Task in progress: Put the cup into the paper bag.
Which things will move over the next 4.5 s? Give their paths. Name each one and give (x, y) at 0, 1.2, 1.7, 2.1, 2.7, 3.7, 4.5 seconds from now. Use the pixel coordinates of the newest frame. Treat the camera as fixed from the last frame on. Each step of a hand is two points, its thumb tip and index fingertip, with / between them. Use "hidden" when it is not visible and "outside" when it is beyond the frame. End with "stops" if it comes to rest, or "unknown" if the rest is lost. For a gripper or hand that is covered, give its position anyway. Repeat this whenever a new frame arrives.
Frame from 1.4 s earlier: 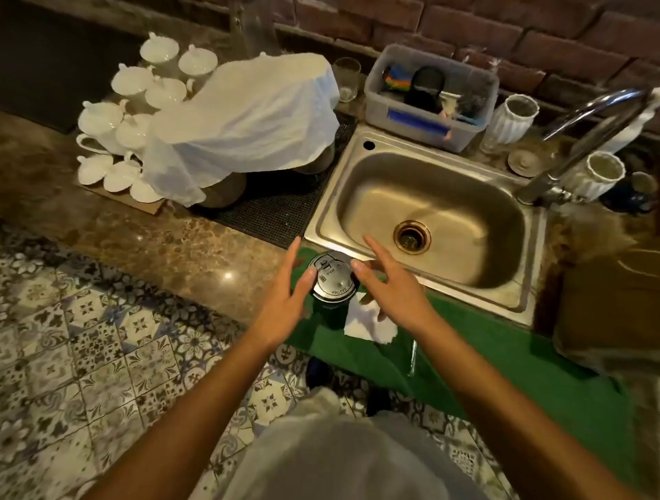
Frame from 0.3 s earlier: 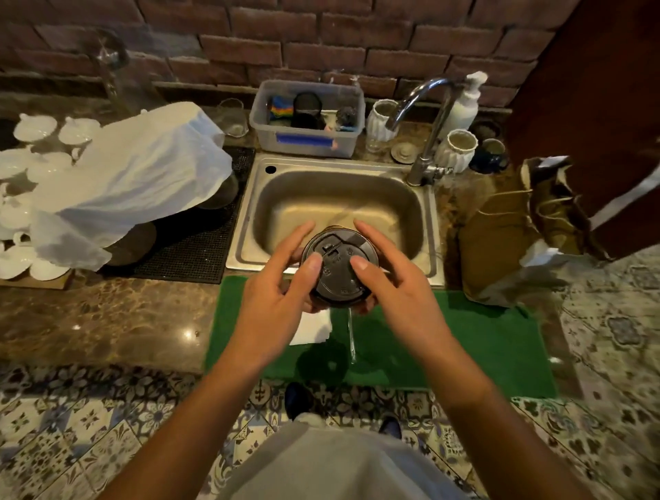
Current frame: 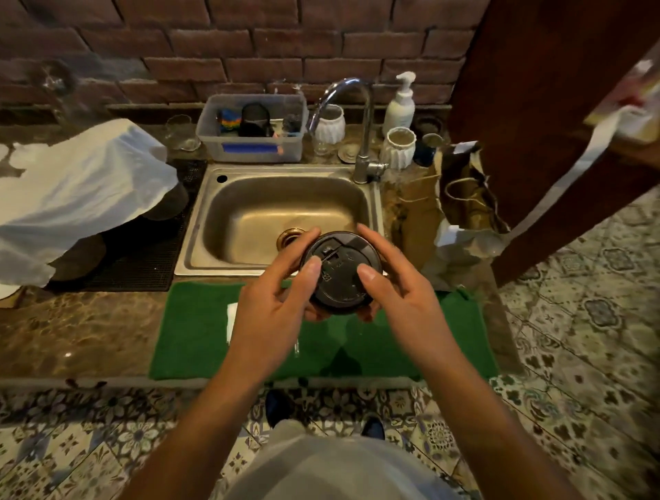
dark takeaway cup with black lid: (340, 273) (505, 147) (562, 72) (508, 118) (467, 183) (434, 198) hidden
brown paper bag: (452, 219) (452, 219) (452, 219) (445, 231) (453, 221) (450, 212) (441, 219)
left hand: (314, 262)/(320, 227) (454, 108)/(469, 90) (447, 158)/(426, 122) (447, 193)/(423, 160) (431, 191)/(429, 148) (428, 188)/(421, 151) (404, 178)/(385, 156)
right hand: (361, 268)/(359, 224) (496, 184)/(534, 97) (596, 68)/(600, 25) (527, 122)/(531, 95) (469, 197)/(468, 159) (433, 206)/(436, 170) (419, 146)/(418, 122)

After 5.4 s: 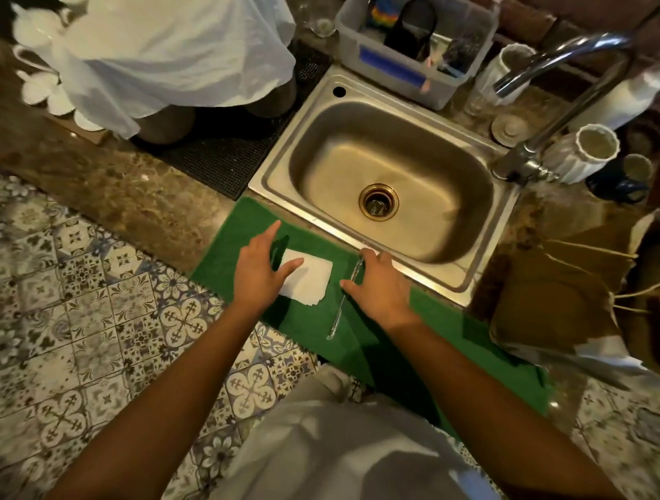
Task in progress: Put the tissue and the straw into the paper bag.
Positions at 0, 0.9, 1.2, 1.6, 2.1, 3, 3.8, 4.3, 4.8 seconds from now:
white tissue: (305, 277) (320, 272) (390, 271) (632, 315) outside outside outside outside outside
thin wrapped straw: (343, 300) (370, 278) (453, 281) outside outside outside outside outside outside
brown paper bag: (583, 301) (583, 301) (583, 301) (583, 301) (583, 301) (616, 305) (608, 313) (607, 310) (623, 309)
left hand: (302, 259)/(275, 222) (315, 259)/(318, 256) (379, 244)/(393, 223) (598, 266)/(649, 197) outside (626, 273)/outside (602, 266)/(645, 199) (608, 266)/(648, 198) (610, 261)/(656, 193)
right hand: (343, 280)/(362, 254) (371, 272)/(367, 250) (458, 269)/(465, 227) outside/(646, 263) outside outside outside outside outside

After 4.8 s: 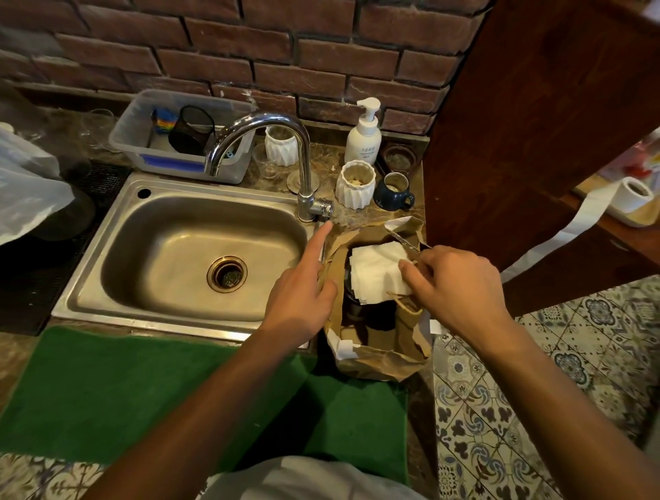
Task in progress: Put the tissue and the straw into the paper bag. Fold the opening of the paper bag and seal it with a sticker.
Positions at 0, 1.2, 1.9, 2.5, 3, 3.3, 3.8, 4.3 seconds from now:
white tissue: (378, 272) (382, 297) (382, 297) (382, 297) (382, 297) (382, 297) (382, 297) hidden
brown paper bag: (376, 306) (373, 308) (372, 309) (377, 320) (371, 331) (374, 333) (376, 348) (370, 353)
left hand: (334, 275)/(327, 215) (339, 288)/(333, 230) (345, 286)/(352, 230) (351, 267)/(345, 224) (359, 368)/(310, 262) (351, 347)/(333, 265) (353, 384)/(355, 280) (333, 336)/(330, 315)
right hand: (402, 259)/(427, 285) (383, 300)/(374, 301) (391, 283)/(383, 271) (400, 304)/(398, 302) (413, 291)/(411, 287) (411, 305)/(412, 302) (409, 361)/(392, 272) (391, 362)/(395, 327)

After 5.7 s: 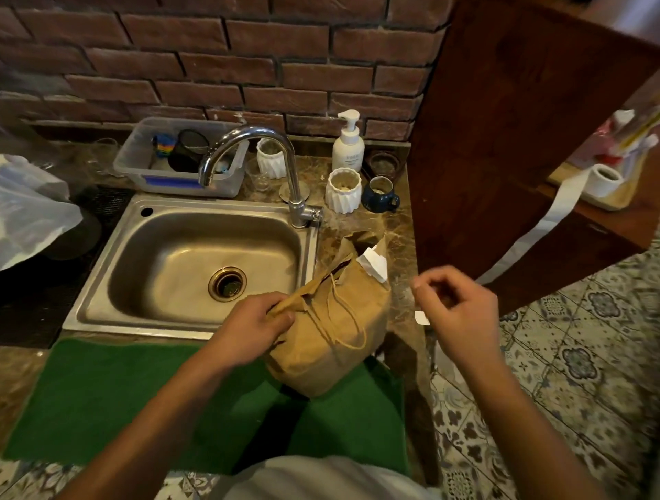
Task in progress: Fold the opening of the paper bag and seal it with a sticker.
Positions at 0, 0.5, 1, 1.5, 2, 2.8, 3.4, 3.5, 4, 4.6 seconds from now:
brown paper bag: (332, 322) (322, 335) (320, 336) (316, 333) (318, 335) (326, 339) (316, 325) (318, 318) (314, 305) (321, 321)
left hand: (293, 314)/(299, 316) (287, 303)/(298, 299) (287, 300)/(305, 290) (331, 276)/(314, 299) (329, 296)/(318, 305) (326, 350)/(325, 301) (301, 309)/(293, 305) (302, 303)/(293, 297) (303, 286)/(304, 273) (314, 306)/(308, 283)
right hand: (412, 281)/(409, 282) (366, 288)/(365, 275) (373, 295)/(374, 292) (369, 286)/(364, 285) (369, 308)/(358, 276) (379, 313)/(372, 297) (358, 307)/(360, 265) (361, 307)/(367, 269) (361, 285)/(364, 252) (368, 271)/(371, 259)

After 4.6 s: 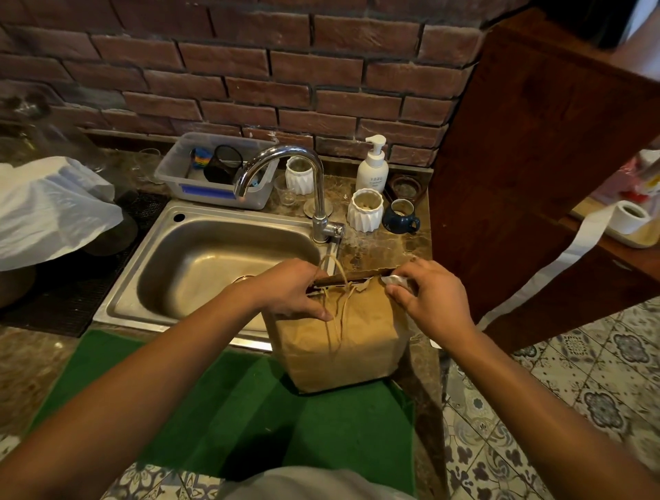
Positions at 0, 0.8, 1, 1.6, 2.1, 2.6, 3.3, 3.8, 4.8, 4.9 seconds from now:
left hand: (333, 317)/(327, 294) (322, 288)/(348, 274) (323, 293)/(348, 280) (344, 296)/(343, 298) (344, 293)/(340, 299) (340, 287)/(333, 296) (338, 287)/(334, 297) (338, 291)/(332, 300) (333, 295)/(328, 299) (333, 295)/(328, 299)
right hand: (387, 287)/(391, 276) (390, 293)/(364, 279) (394, 291)/(367, 279) (392, 295)/(371, 284) (400, 302)/(396, 277) (407, 283)/(418, 283) (425, 285)/(415, 268) (418, 290)/(406, 272) (382, 304)/(393, 309) (392, 296)/(391, 307)

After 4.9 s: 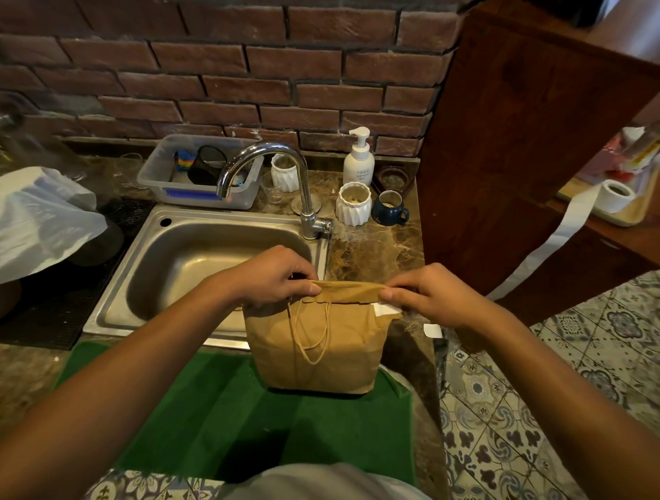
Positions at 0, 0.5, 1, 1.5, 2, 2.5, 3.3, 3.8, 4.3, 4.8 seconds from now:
brown paper bag: (318, 336) (335, 337) (340, 343) (347, 335) (350, 329) (351, 320) (336, 323) (344, 318) (344, 310) (338, 310)
small white sticker: (433, 330) (433, 330) (433, 330) (433, 330) (433, 330) (433, 330) (433, 330) (433, 330) (433, 330) (435, 314)
left hand: (321, 292)/(317, 296) (341, 292)/(337, 293) (314, 286)/(308, 289) (303, 290)/(305, 294) (301, 295)/(298, 297) (291, 283)/(304, 267) (334, 287)/(328, 293) (341, 288)/(338, 288) (336, 281)/(330, 285) (330, 281)/(329, 284)
right hand: (380, 290)/(381, 300) (349, 294)/(353, 292) (356, 289)/(359, 287) (351, 286)/(355, 289) (352, 279)/(361, 282) (351, 278)/(359, 279) (356, 287)/(359, 288) (364, 284)/(369, 279) (434, 320)/(443, 336) (443, 311)/(444, 320)

